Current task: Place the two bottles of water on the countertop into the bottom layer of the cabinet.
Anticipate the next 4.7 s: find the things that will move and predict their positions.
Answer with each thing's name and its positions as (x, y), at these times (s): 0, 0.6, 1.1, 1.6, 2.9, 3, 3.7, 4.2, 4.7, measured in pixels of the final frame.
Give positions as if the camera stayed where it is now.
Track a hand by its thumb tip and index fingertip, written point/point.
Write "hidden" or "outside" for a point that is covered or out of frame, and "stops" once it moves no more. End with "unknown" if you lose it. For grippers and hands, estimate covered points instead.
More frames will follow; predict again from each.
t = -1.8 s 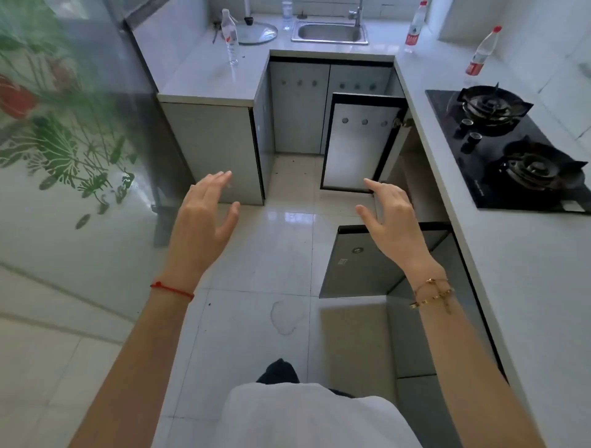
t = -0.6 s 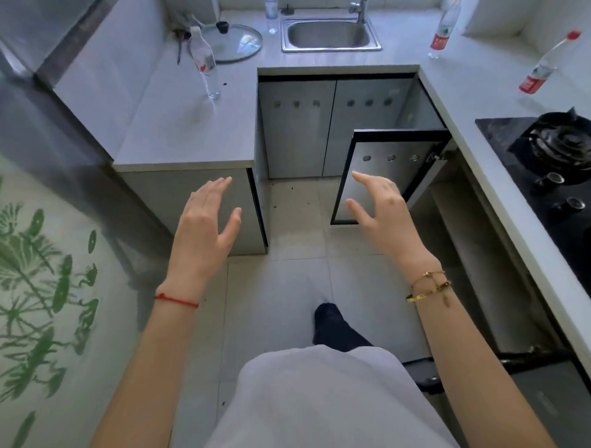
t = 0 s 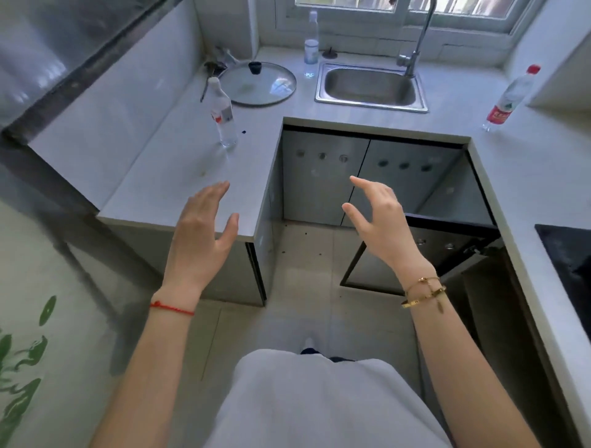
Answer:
white-capped water bottle with red and white label: (222, 115) (222, 115) (222, 115) (226, 115) (285, 57) (286, 56) (284, 64) (280, 105) (333, 147)
white-capped water bottle with pale blue label: (311, 46) (311, 46) (311, 46) (311, 46) (311, 54) (310, 56) (313, 75) (324, 118) (370, 176)
left hand: (235, 215)/(225, 184) (263, 126)/(252, 104) (246, 74)/(238, 57) (228, 82)/(216, 68) (286, 26)/(284, 16) (287, 26)/(286, 15) (285, 39)/(283, 28) (281, 83)/(285, 71) (334, 133)/(348, 122)
right hand: (347, 205)/(354, 179) (340, 116)/(343, 98) (307, 63)/(307, 49) (287, 55)/(286, 43) (315, 15)/(314, 4) (314, 18)/(313, 8) (319, 34)/(317, 26) (330, 80)/(329, 70) (381, 145)/(386, 132)

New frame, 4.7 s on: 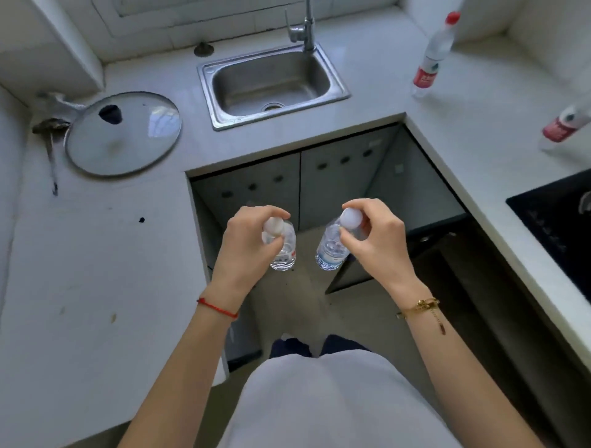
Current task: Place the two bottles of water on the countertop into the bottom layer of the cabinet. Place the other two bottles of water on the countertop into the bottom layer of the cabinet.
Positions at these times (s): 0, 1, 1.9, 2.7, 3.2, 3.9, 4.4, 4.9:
white-capped water bottle with red and white label: (281, 246) (458, 303) (428, 280) (434, 277) stops
white-capped water bottle with pale blue label: (336, 243) (477, 319) (433, 290) (438, 288) stops
left hand: (276, 238)/(288, 217) (459, 295)/(471, 290) (429, 280)/(436, 278) (431, 277)/(441, 271) (444, 286)/(454, 271) (431, 266)/(444, 238) (447, 196)/(455, 163) (474, 136)/(482, 103)
right hand: (345, 230)/(346, 211) (491, 319)/(500, 313) (438, 290)/(442, 286) (439, 293)/(451, 289) (478, 305)/(495, 297) (531, 300)/(556, 278) (555, 224)/(583, 199) (577, 153)/outside

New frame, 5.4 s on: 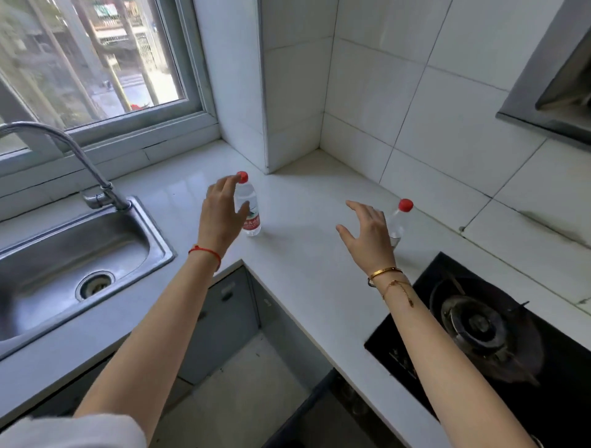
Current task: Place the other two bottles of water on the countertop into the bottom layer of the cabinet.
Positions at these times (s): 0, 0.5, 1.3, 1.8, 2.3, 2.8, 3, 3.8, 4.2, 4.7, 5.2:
red-capped water bottle with red label: (248, 205) (247, 210) (291, 240) (318, 262) (349, 373) outside outside (369, 446) (371, 426) (374, 422) (376, 431)
red-capped water bottle with red label: (396, 226) (396, 226) (388, 237) (394, 243) (420, 391) outside outside outside (388, 439) (386, 435) (389, 443)
left hand: (247, 204)/(240, 177) (243, 186)/(246, 173) (298, 216)/(298, 201) (336, 247)/(336, 228) (373, 408)/(383, 378) outside outside outside (375, 440)/(381, 435) (378, 433)/(388, 426) outside/(384, 440)
right hand: (340, 225)/(348, 203) (336, 203)/(342, 186) (401, 208)/(407, 196) (411, 226)/(418, 215) (454, 416)/(465, 399) outside outside outside outside/(402, 447) outside/(400, 443) outside

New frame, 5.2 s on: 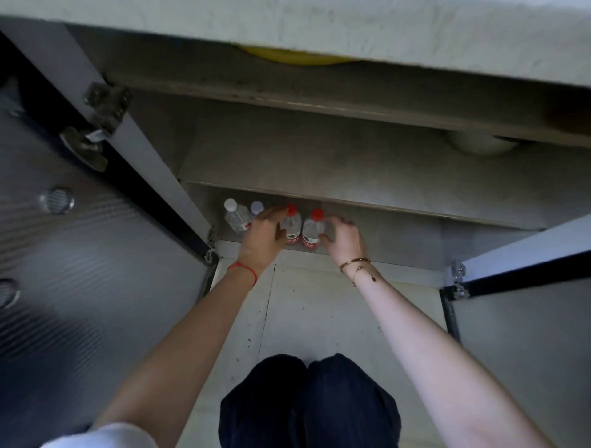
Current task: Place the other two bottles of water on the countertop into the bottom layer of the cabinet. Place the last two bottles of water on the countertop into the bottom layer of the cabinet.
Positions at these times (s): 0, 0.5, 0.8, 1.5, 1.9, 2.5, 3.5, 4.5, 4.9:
left hand: (281, 233)/(288, 210) (189, 277)/(220, 199) unknown
right hand: (322, 234)/(326, 219) (406, 269)/(415, 215) unknown

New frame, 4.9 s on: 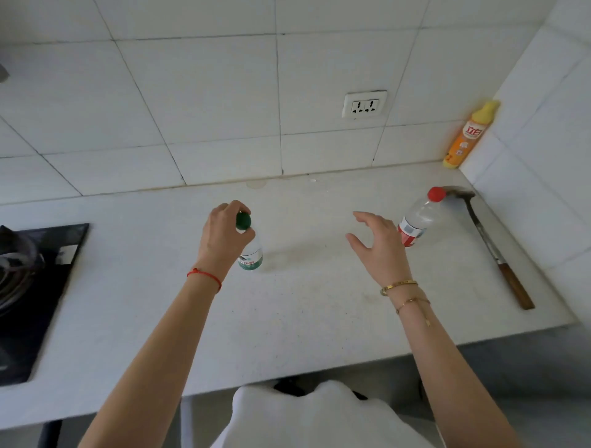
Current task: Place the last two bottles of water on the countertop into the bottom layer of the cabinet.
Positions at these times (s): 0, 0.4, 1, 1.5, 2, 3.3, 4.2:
green-capped water bottle: (248, 245) (304, 244) (353, 248) (329, 330) outside hidden outside
red-capped water bottle with red label: (418, 219) (414, 223) (408, 223) (374, 275) outside outside outside
left hand: (247, 231)/(246, 217) (307, 229)/(310, 212) (358, 236)/(358, 219) (330, 327)/(324, 307) outside unknown
right hand: (349, 235)/(354, 214) (415, 212)/(424, 193) (435, 206)/(437, 192) (398, 267)/(399, 250) outside unknown

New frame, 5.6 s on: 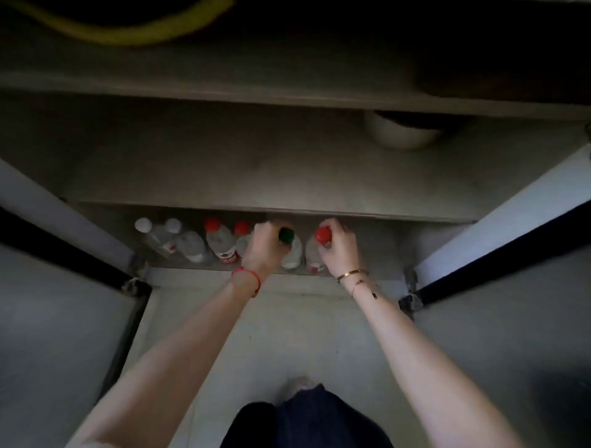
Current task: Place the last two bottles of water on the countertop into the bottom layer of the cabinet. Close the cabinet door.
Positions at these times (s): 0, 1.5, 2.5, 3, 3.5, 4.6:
green-capped water bottle: (290, 249) (275, 268) stops
red-capped water bottle with red label: (317, 251) (290, 291) stops
grey black-framed cabinet door with three vents: (55, 323) (55, 323) outside outside outside (123, 223)
left hand: (285, 242)/(291, 232) (73, 395)/(48, 360) unknown
right hand: (320, 243)/(322, 231) (92, 340)/(85, 287) unknown

